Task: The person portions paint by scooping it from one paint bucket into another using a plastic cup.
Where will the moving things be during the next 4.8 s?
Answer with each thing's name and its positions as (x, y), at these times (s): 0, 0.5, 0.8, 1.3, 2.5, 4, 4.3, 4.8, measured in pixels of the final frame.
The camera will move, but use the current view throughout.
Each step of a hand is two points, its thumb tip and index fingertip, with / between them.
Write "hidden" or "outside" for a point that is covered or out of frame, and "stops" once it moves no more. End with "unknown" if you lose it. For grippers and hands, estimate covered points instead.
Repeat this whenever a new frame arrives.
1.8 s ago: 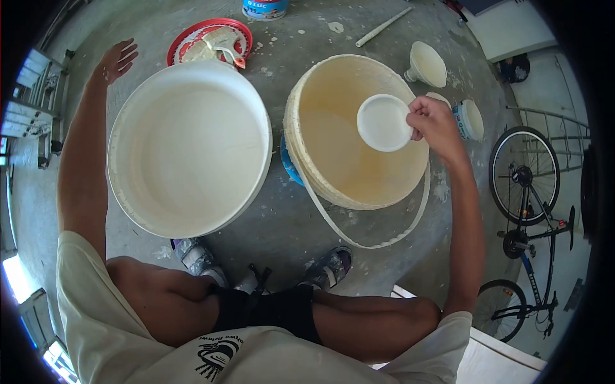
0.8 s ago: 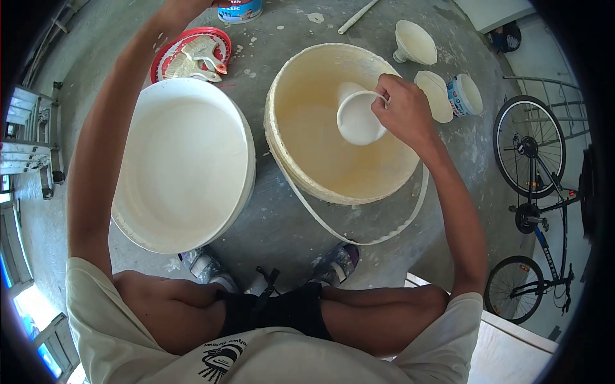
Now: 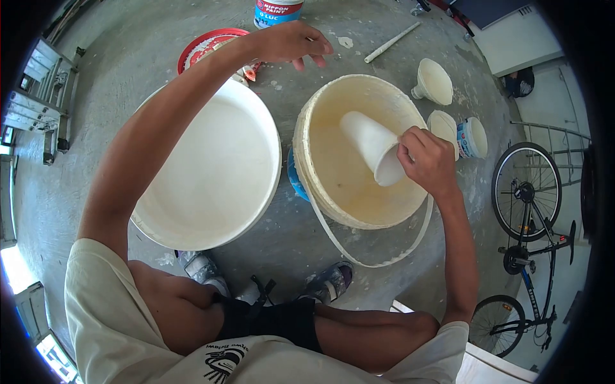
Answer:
white plastic cup with handle: (375, 146) (375, 129) (369, 127) (367, 125) (360, 129) (346, 163) (361, 142) (374, 120)
left hand: (326, 50)/(330, 50) (309, 48)/(315, 53) (316, 76)/(314, 76) (317, 93)/(318, 89) (319, 99)/(314, 89) stops
right hand: (405, 144)/(409, 146) (408, 127)/(413, 130) (405, 116)/(412, 120) (400, 109)/(405, 113) (396, 140)/(397, 135) (359, 166)/(361, 165) (389, 147)/(392, 147) (406, 115)/(410, 116)

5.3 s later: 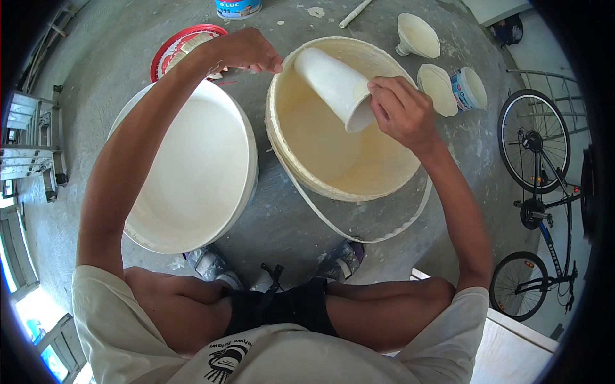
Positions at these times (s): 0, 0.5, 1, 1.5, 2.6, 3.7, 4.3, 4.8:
white plastic cup with handle: (337, 88) (332, 91) (329, 95) (334, 131) (363, 113) (372, 121) (429, 84) (413, 86)
left hand: (282, 72)/(277, 64) (281, 72)/(277, 63) (281, 72)/(278, 64) (281, 73)/(278, 65) (350, 83)/(348, 78) (375, 85)/(379, 86) (432, 45)/(437, 50) (420, 55)/(424, 50)
right hand: (376, 97)/(374, 88) (367, 104)/(365, 99) (361, 109)/(357, 102) (353, 125)/(354, 124) (377, 90)/(371, 86) (399, 111)/(413, 120) (460, 75)/(466, 90) (442, 74)/(454, 90)

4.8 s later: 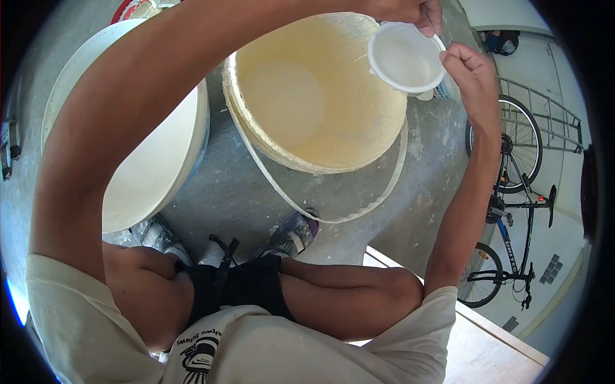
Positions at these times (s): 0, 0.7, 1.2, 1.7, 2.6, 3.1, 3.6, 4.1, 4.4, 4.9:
white plastic cup with handle: (406, 58) (359, 76) (396, 33) (419, 27) (382, 54) (360, 65) (355, 68) (352, 65) (349, 68) (354, 65)
left hand: (422, 27)/(427, 24) (371, 46)/(378, 46) outside outside (389, 22)/(394, 22) (371, 35)/(378, 31) (364, 37)/(373, 35) (362, 39)/(370, 34) (359, 44)/(366, 39) (360, 46)/(363, 41)
right hand: (442, 53)/(451, 73) (390, 76)/(406, 89) (435, 38)/(436, 46) (454, 32)/(450, 36) (414, 55)/(419, 65) (395, 65)/(407, 73) (387, 69)/(398, 76) (385, 68)/(396, 74) (382, 70)/(394, 77) (378, 74)/(390, 78)

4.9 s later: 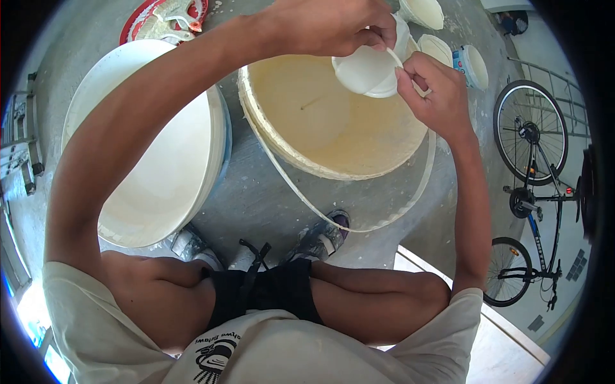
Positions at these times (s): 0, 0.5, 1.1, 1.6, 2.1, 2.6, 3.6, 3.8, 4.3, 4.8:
white plastic cup with handle: (371, 65) (377, 53) (347, 94) (402, 30) (385, 47) (336, 97) (376, 18) (375, 20) (372, 18) (369, 20)
left hand: (375, 44)/(377, 38) (360, 61)/(365, 56) (352, 59)/(355, 58) outside (377, 29)/(378, 25) (341, 63)/(344, 60) (349, 46)/(356, 42) (339, 51)/(350, 49) (348, 53)/(351, 47) (342, 60)/(344, 55)
right hand: (398, 73)/(412, 76) (383, 82)/(395, 87) (378, 89)/(384, 93) (441, 28)/(446, 35) (405, 64)/(415, 67) (368, 93)/(375, 93) (389, 68)/(397, 69) (384, 74)/(392, 74) (383, 72)/(390, 72) (376, 77)/(385, 78)

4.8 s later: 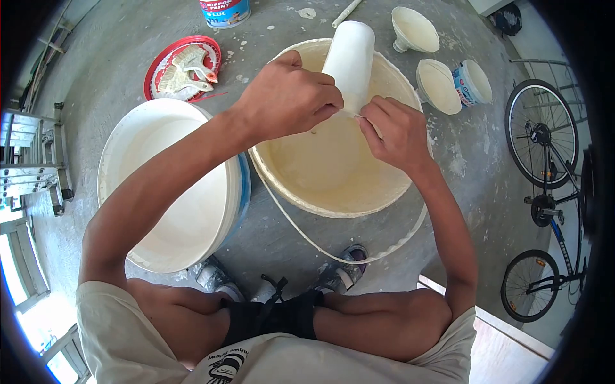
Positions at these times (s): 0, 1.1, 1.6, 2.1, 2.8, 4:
left hand: (330, 109)/(330, 104) (333, 119)/(333, 114) stops

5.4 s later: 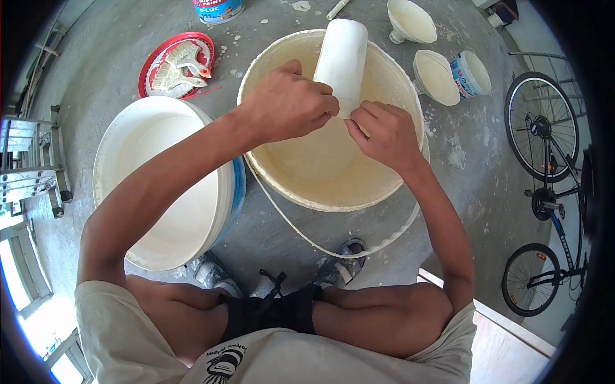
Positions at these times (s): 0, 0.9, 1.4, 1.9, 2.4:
left hand: (325, 114)/(325, 111) (325, 116)/(323, 114) (323, 115)/(323, 114) (288, 6)/(327, 30) outside

